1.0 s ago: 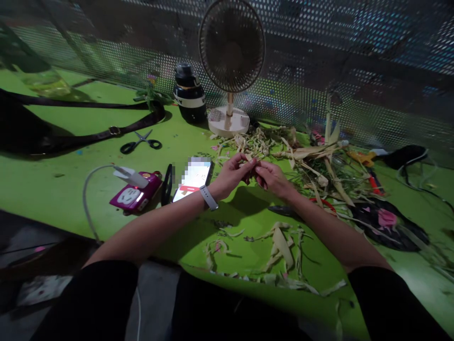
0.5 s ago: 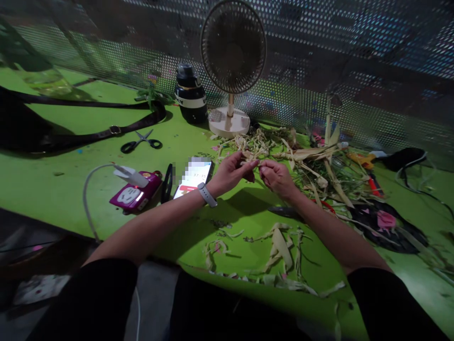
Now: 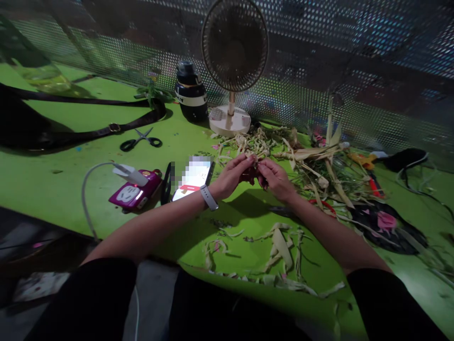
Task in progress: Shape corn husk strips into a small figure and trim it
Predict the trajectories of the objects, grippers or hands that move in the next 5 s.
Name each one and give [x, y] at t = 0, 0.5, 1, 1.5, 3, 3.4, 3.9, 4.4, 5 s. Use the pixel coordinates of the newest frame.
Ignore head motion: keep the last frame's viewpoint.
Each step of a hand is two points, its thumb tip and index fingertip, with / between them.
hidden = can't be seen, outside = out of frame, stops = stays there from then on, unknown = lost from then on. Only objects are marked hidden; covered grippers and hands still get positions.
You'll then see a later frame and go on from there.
small pale corn husk figure: [255, 165] [255, 163] [255, 177] [257, 165] [257, 169] [257, 167] [256, 168] [257, 164] [251, 162]
left hand: [258, 160]/[257, 165] [263, 164]/[260, 164] [266, 186]/[266, 184] [264, 172]/[265, 168] [262, 174]/[259, 177] [259, 163]/[258, 172] [262, 169]/[257, 172] [257, 163]/[257, 166] [253, 161]/[253, 155]
right hand: [257, 164]/[257, 174] [258, 176]/[264, 185] [257, 174]/[269, 184] [262, 164]/[269, 177] [258, 164]/[264, 177] [258, 161]/[263, 175] [258, 162]/[264, 174] [273, 152]/[274, 165] [254, 166]/[256, 173]

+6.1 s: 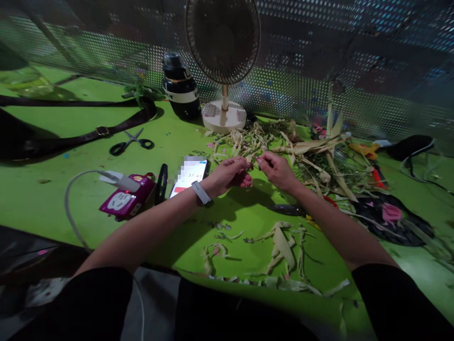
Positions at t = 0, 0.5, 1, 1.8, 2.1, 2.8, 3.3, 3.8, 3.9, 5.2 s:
left hand: [252, 164]/[248, 167] [251, 155]/[246, 162] [257, 161]/[249, 165] [257, 163]/[251, 162] [247, 150]/[245, 169] [251, 155]/[252, 172] [249, 156]/[243, 163] [251, 157]/[242, 163] [249, 153]/[241, 160] [260, 177]/[252, 179]
right hand: [256, 160]/[261, 168] [256, 166]/[255, 173] [254, 167]/[255, 176] [256, 158]/[253, 172] [259, 155]/[262, 171] [261, 156]/[262, 171] [254, 163]/[254, 176] [251, 178]/[258, 188] [251, 174]/[256, 184] [257, 157]/[266, 170]

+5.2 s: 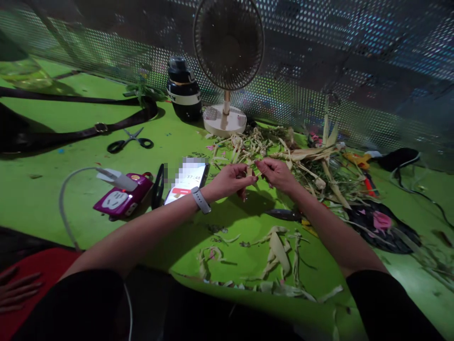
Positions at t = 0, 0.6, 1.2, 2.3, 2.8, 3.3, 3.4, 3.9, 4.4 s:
small pale corn husk figure: [253, 169] [255, 169] [251, 162] [251, 165] [261, 200] [261, 207] [261, 205] [263, 199] [262, 198]
left hand: [259, 181]/[251, 183] [260, 176]/[261, 164] [254, 169]/[255, 164] [254, 169]/[252, 168] [267, 213]/[264, 208] [269, 216]/[265, 209] [269, 213]/[266, 206] [266, 208]/[269, 194] [267, 210]/[269, 195]
right hand: [257, 162]/[265, 175] [259, 158]/[265, 171] [255, 162]/[258, 175] [254, 164]/[257, 178] [264, 200]/[271, 212] [264, 205]/[269, 216] [268, 202]/[273, 215] [268, 205]/[271, 218] [271, 201]/[271, 209]

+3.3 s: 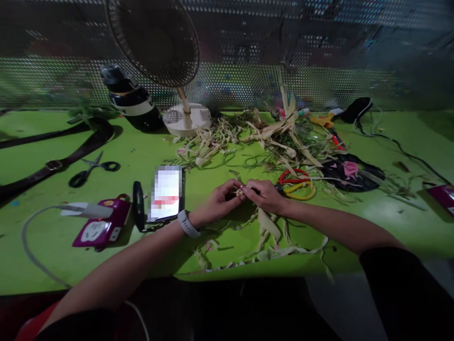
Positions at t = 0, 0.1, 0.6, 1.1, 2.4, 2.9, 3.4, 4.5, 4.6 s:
left hand: [248, 197]/[245, 192] [247, 195]/[245, 189] [243, 191]/[245, 178] [244, 192]/[244, 178] [249, 207]/[249, 204] [248, 203]/[245, 200] [248, 198]/[247, 196] [245, 188]/[245, 193] [241, 183]/[244, 190]
right hand: [243, 189]/[251, 197] [245, 185]/[254, 195] [246, 188]/[252, 198] [247, 183]/[250, 190] [242, 195]/[256, 202] [245, 190]/[256, 200] [248, 185]/[257, 198] [247, 177]/[254, 194] [245, 181]/[252, 195]

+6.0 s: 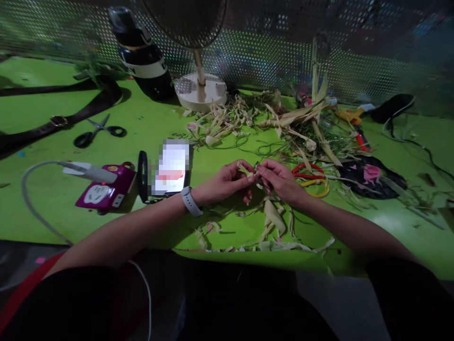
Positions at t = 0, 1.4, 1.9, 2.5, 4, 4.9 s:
small pale corn husk figure: [254, 174] [253, 163] [254, 169] [252, 174] [259, 179] [253, 176]
left hand: [259, 178]/[255, 174] [250, 168]/[256, 153] [258, 187]/[264, 159] [257, 177]/[257, 175] [255, 181]/[263, 162] [255, 179]/[258, 165]
right hand: [258, 166]/[261, 177] [252, 172]/[250, 179] [248, 180]/[257, 186] [251, 187]/[260, 197] [258, 168]/[261, 181] [258, 168]/[260, 187]

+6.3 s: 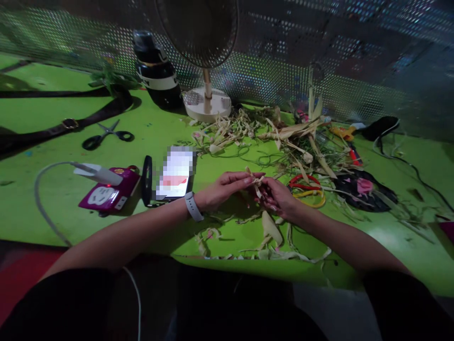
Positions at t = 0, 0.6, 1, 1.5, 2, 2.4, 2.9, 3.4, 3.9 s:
small pale corn husk figure: [257, 183] [254, 184] [258, 190] [252, 185] [251, 181] [251, 188] [254, 194] [252, 180] [256, 199]
left hand: [256, 184]/[264, 187] [255, 183]/[258, 181] [257, 187]/[264, 184] [260, 193]/[258, 185] [258, 192]/[261, 185] [260, 194]/[260, 195] [263, 202]/[261, 203] [256, 183]/[254, 187] [263, 207]/[262, 203]
right hand: [258, 181]/[264, 195] [259, 180]/[262, 195] [257, 180]/[259, 192] [257, 184]/[266, 199] [257, 184]/[260, 195] [257, 185]/[262, 194] [259, 184]/[266, 198] [261, 183]/[265, 197] [261, 188]/[271, 201]

